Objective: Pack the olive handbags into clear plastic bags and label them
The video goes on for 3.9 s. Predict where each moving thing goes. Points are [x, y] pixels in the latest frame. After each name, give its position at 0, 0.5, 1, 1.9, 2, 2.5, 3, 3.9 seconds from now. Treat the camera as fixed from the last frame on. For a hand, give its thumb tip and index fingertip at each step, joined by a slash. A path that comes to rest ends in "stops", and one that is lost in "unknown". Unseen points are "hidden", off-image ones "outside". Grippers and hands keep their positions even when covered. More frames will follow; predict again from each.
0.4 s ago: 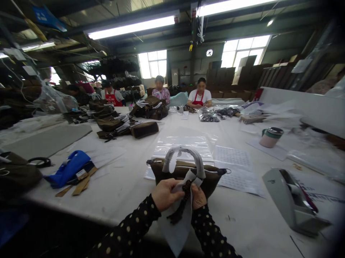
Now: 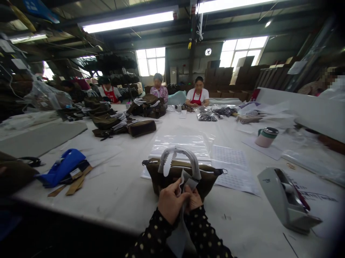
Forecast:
white tissue wrap: [182, 211] [187, 193] [187, 194] [191, 202] [190, 200] [191, 197] [191, 201] [182, 210]
left hand: [187, 192]/[184, 180] [188, 196]/[192, 187] [191, 211]/[194, 203] [195, 192]/[194, 191] [195, 191]/[193, 190] [196, 189]/[191, 186] [195, 190]/[192, 187] [190, 185]/[195, 192]

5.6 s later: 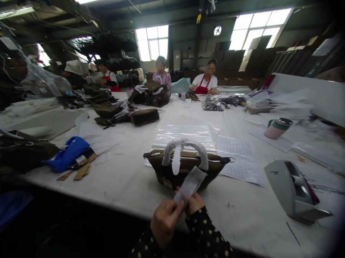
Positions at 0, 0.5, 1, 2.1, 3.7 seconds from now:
white tissue wrap: [188, 191] [186, 199] [189, 190] [190, 192] [195, 194]
left hand: [178, 210]/[186, 202] [166, 206]/[170, 198] [193, 200]/[191, 201] [194, 199]/[192, 200] unknown
right hand: [183, 190]/[179, 189] [186, 190]/[182, 189] [195, 173]/[191, 177] [324, 223]/[339, 234] [192, 197]/[191, 193]

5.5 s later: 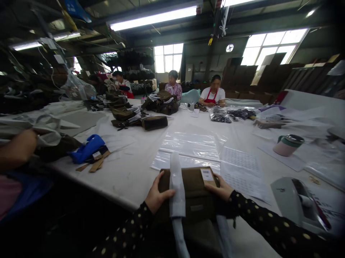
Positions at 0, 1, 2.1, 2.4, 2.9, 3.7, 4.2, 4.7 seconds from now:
olive handbag: [189, 197] [189, 173] [189, 159] stops
white tissue wrap: [177, 188] [181, 156] [180, 150] stops
clear plastic bag: [188, 152] [188, 152] [188, 151] [188, 150] [188, 145] [190, 146] [189, 144] [189, 148]
left hand: [172, 188]/[163, 172] [191, 186]/[192, 170] [179, 160]/[178, 160] [180, 154]/[178, 158] [180, 155]/[180, 156] [180, 144]/[179, 147] [182, 149]/[185, 152] [171, 152]/[170, 154]
right hand: [205, 183]/[211, 171] [191, 186]/[190, 169] [201, 161]/[202, 165] [200, 167]/[201, 165] [195, 163]/[194, 163] [201, 157]/[203, 151] [196, 157]/[188, 152] [209, 159]/[208, 161]

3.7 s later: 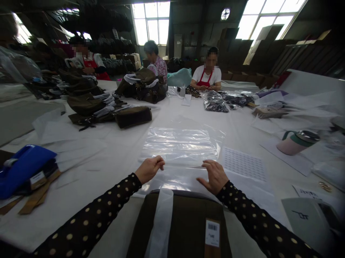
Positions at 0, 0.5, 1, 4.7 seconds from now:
clear plastic bag: [181, 165] [179, 161] [180, 166] outside
left hand: [165, 163]/[164, 167] [168, 175]/[173, 177] [152, 176]/[150, 178] unknown
right hand: [197, 177]/[200, 167] [190, 179]/[178, 172] [209, 180]/[207, 181] unknown

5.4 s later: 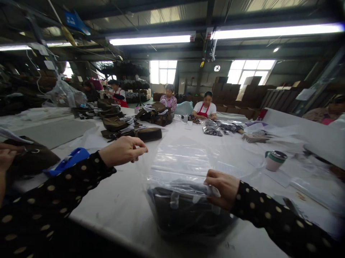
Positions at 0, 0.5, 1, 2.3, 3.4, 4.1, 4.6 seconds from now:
clear plastic bag: [188, 188] [190, 183] [198, 189] [186, 239] stops
left hand: [148, 150]/[147, 153] [144, 146]/[144, 145] [136, 171]/[145, 154] unknown
right hand: [209, 196]/[206, 190] [248, 177]/[242, 168] [263, 184]/[250, 169] [255, 244]/[246, 236] [252, 201]/[253, 197] [257, 196]/[261, 196] [259, 188]/[257, 190]

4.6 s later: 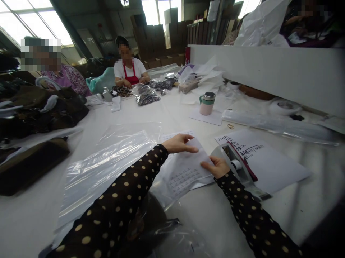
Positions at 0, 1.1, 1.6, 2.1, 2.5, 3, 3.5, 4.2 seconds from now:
white label sheet: [186, 171] [183, 183] [186, 186] [188, 190] [188, 191] [186, 192] [187, 196] [187, 199]
left hand: [198, 152]/[196, 143] [187, 151]/[185, 155] [181, 153]/[180, 156] [176, 161]/[174, 161] [175, 158]/[175, 156] [183, 175]/[182, 176] [182, 178]/[177, 178] [180, 181]/[176, 182]
right hand: [201, 162]/[200, 162] [194, 171]/[197, 158] [194, 171]/[200, 157] [195, 173]/[202, 158] [195, 174]/[202, 159] [198, 171]/[209, 156] [187, 185]/[182, 178] [187, 186]/[183, 177]

